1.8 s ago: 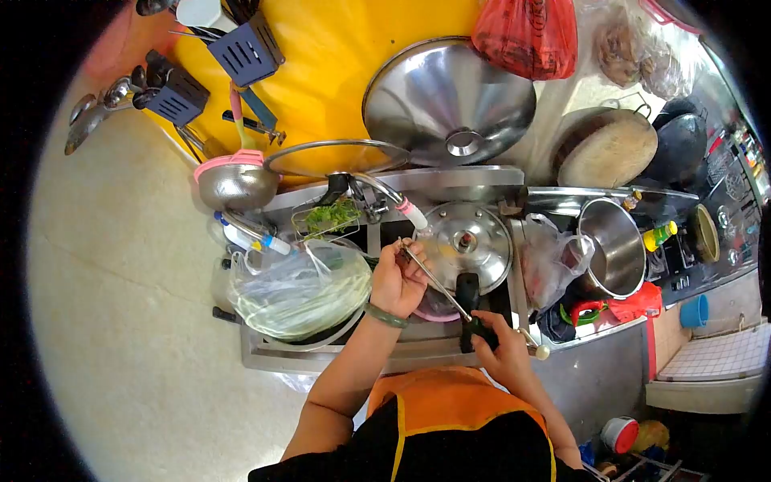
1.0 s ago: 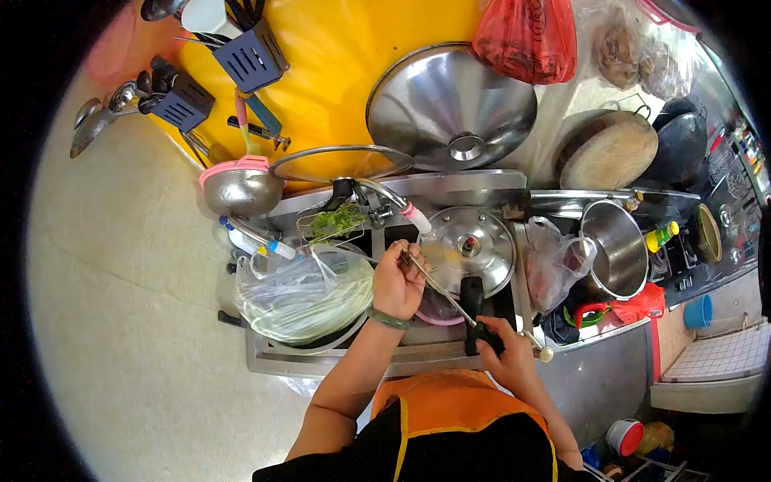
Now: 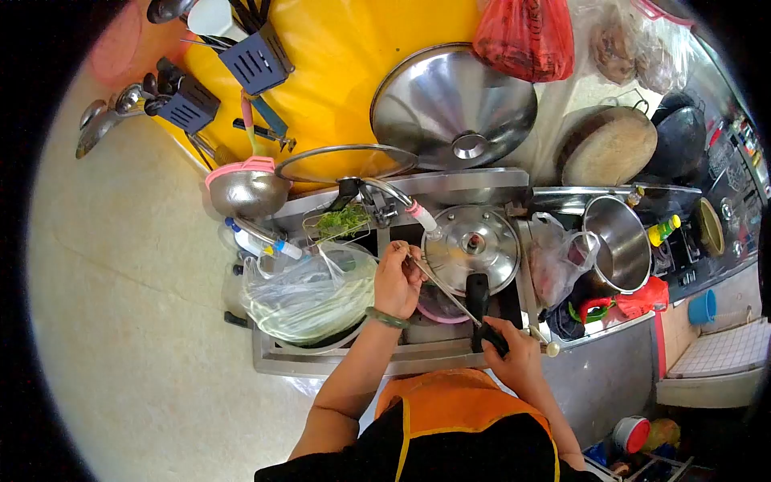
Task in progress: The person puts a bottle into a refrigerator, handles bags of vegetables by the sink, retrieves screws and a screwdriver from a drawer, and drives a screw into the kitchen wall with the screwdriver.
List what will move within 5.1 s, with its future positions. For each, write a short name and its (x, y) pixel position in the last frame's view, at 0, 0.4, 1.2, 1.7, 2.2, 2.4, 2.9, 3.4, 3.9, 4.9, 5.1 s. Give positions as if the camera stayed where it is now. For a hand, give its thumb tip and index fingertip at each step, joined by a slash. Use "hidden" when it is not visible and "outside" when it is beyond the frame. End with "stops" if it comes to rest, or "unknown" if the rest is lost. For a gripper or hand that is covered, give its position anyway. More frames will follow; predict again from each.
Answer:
long screwdriver with dark green handle: (465, 310) (469, 277) outside hidden hidden hidden hidden hidden hidden hidden hidden
small metal screw: (408, 255) (399, 136) outside outside stops
left hand: (405, 246)/(406, 253) (414, 192)/(417, 196) outside outside outside outside outside stops
right hand: (487, 345)/(492, 322) (485, 318)/(497, 303) outside unknown

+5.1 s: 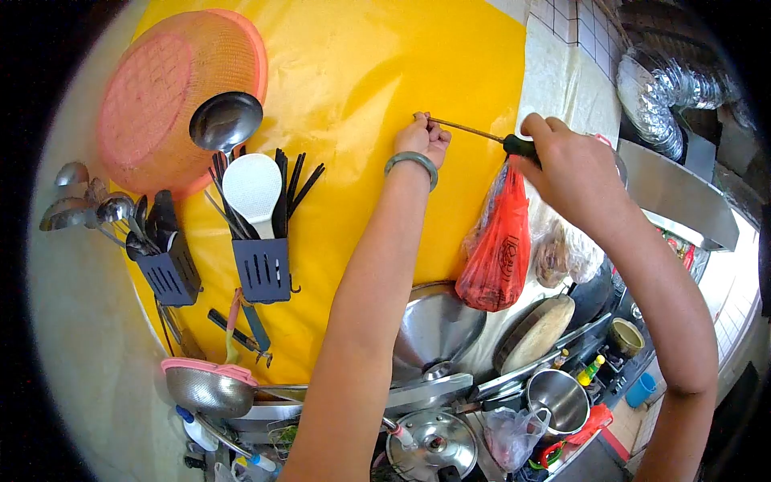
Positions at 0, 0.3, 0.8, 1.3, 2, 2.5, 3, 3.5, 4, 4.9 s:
long screwdriver with dark green handle: (495, 139) (495, 135) (492, 137) (491, 140) (491, 141) (490, 155) (487, 145) (488, 143) (489, 141) (491, 137)
right hand: (528, 161)/(543, 144) (537, 163)/(553, 143) (528, 154)/(546, 140) (527, 160)/(544, 150) (521, 160)/(538, 163) (522, 177)/(543, 156) (529, 182)/(532, 158) (529, 180)/(539, 157) (525, 178)/(530, 150) (533, 157)/(543, 152)

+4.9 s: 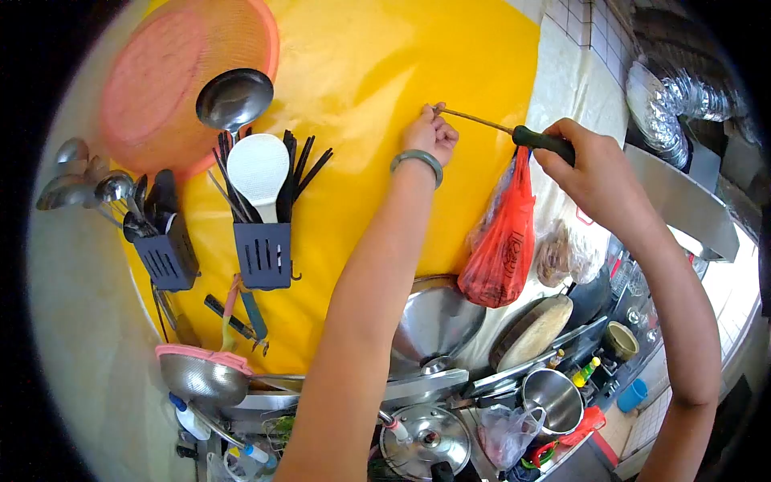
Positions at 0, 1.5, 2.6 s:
left hand: (423, 105)/(438, 107) (449, 105)/(467, 114) (450, 103)/(462, 108)
right hand: (548, 153)/(558, 149) (535, 147)/(542, 156) (543, 173)/(555, 153)

